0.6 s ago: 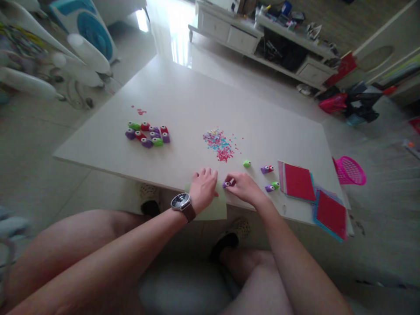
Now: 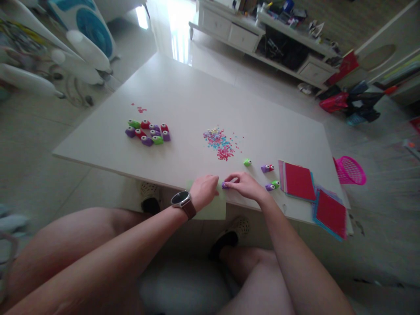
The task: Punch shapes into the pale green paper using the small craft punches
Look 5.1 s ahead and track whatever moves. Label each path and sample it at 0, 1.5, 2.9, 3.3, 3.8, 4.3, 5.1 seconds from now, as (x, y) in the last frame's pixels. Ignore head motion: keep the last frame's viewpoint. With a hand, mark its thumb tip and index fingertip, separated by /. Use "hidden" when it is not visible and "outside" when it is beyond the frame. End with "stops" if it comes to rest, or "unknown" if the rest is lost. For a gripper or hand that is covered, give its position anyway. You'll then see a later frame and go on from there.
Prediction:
pale green paper sheet: (210, 206) (210, 204) (200, 191) (202, 190) (208, 184) (211, 187) (211, 187)
purple craft punch: (225, 185) (223, 183) (239, 174) (240, 173) (234, 164) (205, 163) (208, 166)
left hand: (217, 191)/(216, 188) (225, 183)/(214, 186) (216, 197)/(218, 182) (217, 199)/(219, 182) (226, 183)/(226, 167) (210, 166)/(210, 159) (182, 162)/(185, 160)
right hand: (224, 185)/(224, 184) (223, 184)/(227, 179) (239, 171)/(233, 161) (242, 175)/(237, 170) (234, 168)/(231, 160) (214, 173)/(215, 164) (220, 176)/(217, 174)

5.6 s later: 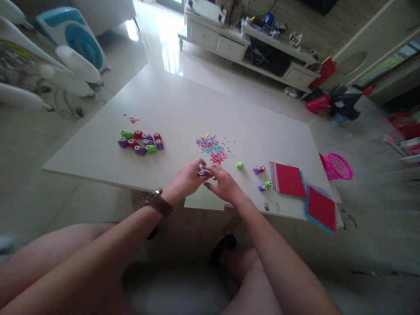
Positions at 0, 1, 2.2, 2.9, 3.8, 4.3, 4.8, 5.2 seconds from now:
pale green paper sheet: (205, 194) (205, 194) (205, 194) (205, 194) (190, 199) (193, 202) stops
purple craft punch: (204, 173) hidden hidden (247, 179) stops
purple craft punch: (159, 145) (159, 145) (169, 155) (214, 167) (223, 176) (217, 176) (219, 181) (214, 182)
green craft punch: (151, 149) (168, 162) hidden (153, 157) stops
left hand: (208, 176)/(207, 170) (163, 166)/(170, 163) (170, 161)/(171, 148) (218, 173)/(216, 154) (196, 186)/(200, 178) (197, 192)/(198, 180) (197, 191)/(202, 185) (199, 191)/(203, 184)
right hand: (206, 183)/(200, 171) (239, 174)/(238, 172) (229, 170)/(228, 170) (216, 175)/(209, 166) (220, 180)/(218, 179) (219, 179)/(215, 177) (219, 184)/(215, 182) (215, 186)/(217, 184)

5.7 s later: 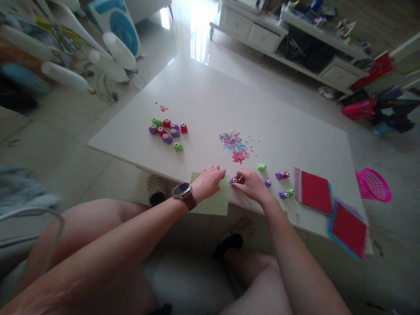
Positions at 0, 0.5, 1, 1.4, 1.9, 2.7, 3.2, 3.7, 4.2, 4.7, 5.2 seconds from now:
pale green paper sheet: (211, 199) (211, 199) (210, 199) (211, 201) (211, 201) (212, 199) (211, 201) (210, 201) (210, 201) (210, 201) (219, 189)
purple craft punch: (234, 181) (232, 183) (231, 184) (229, 184) (230, 184) (240, 179) (248, 178) hidden hidden hidden (266, 180)
left hand: (217, 186)/(222, 180) (217, 187)/(222, 180) (217, 187)/(223, 180) (217, 187)/(220, 184) (233, 186)/(221, 184) (218, 190)/(221, 184) (216, 186)/(221, 185) (216, 187)/(222, 185) (216, 187)/(222, 185) (216, 188)/(222, 185) (221, 179)/(228, 177)
right hand: (232, 185)/(237, 183) (230, 185)/(233, 185) (230, 184)/(231, 185) (229, 183)/(230, 184) (229, 183)/(229, 184) (239, 177)/(243, 177) (248, 179)/(245, 177) (247, 179)/(243, 176) (245, 174)/(242, 172) (251, 169)/(247, 167) (235, 180)/(226, 178)

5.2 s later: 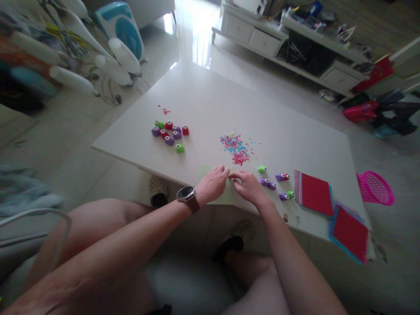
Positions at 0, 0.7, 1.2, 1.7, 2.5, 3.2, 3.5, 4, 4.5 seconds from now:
pale green paper sheet: (220, 191) (219, 184) (219, 184) (219, 184) (219, 184) (212, 190) (211, 193) stops
red craft punch: (164, 134) (164, 134) hidden hidden (230, 173) (238, 174) (236, 178) stops
left hand: (222, 180)/(228, 179) (191, 154)/(178, 139) (182, 143)/(165, 132) unknown
right hand: (235, 181)/(227, 179) (242, 176)/(236, 175) (250, 172)/(244, 171) (249, 172)/(243, 172) (228, 180)/(226, 176) (239, 179)/(236, 177) (238, 181)/(236, 179) (235, 182)/(232, 182) (234, 182)/(234, 181)

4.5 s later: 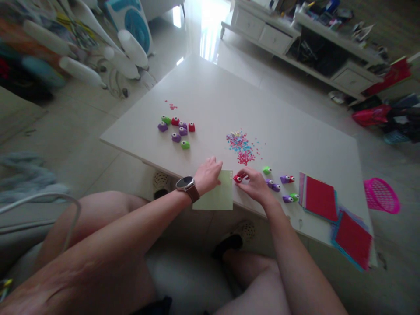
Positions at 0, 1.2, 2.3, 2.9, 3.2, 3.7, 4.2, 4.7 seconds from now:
red craft punch: (238, 179) (235, 181) (232, 181) (232, 181) (242, 178) (254, 179) hidden hidden
left hand: (218, 182)/(220, 172) (218, 183)/(220, 169) (228, 183)/(220, 178) (233, 180)/(218, 178) (220, 184)/(219, 175) stops
right hand: (238, 182)/(238, 181) (237, 184)/(234, 182) (230, 181)/(231, 181) (229, 181)/(234, 180) (240, 179)/(242, 176) (253, 180)/(251, 178) (240, 180)/(237, 176) (244, 174)/(241, 171)

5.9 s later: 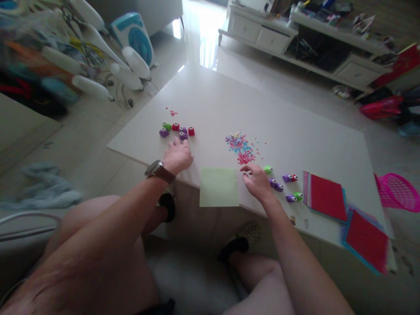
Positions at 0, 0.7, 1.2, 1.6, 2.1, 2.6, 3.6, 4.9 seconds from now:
pale green paper sheet: (219, 187) (219, 187) (219, 187) (219, 187) (219, 187) (214, 191) (213, 190) (213, 194)
green craft punch: hidden (188, 150) (205, 158) (218, 165) (233, 172) (237, 174) (236, 176) (232, 183)
left hand: (190, 154)/(185, 143) (182, 152)/(185, 146) (191, 158)/(198, 154) (214, 169)/(221, 160) (222, 178)/(227, 166) (215, 184)/(218, 171) (215, 180)/(220, 171) (221, 183)/(224, 178)
right hand: (246, 175)/(240, 173) (246, 175)/(241, 173) (244, 182)/(237, 183) (233, 180)/(229, 178) (229, 174)/(233, 170) (234, 176)/(239, 174) (234, 179)/(238, 176) (234, 183)/(234, 182)

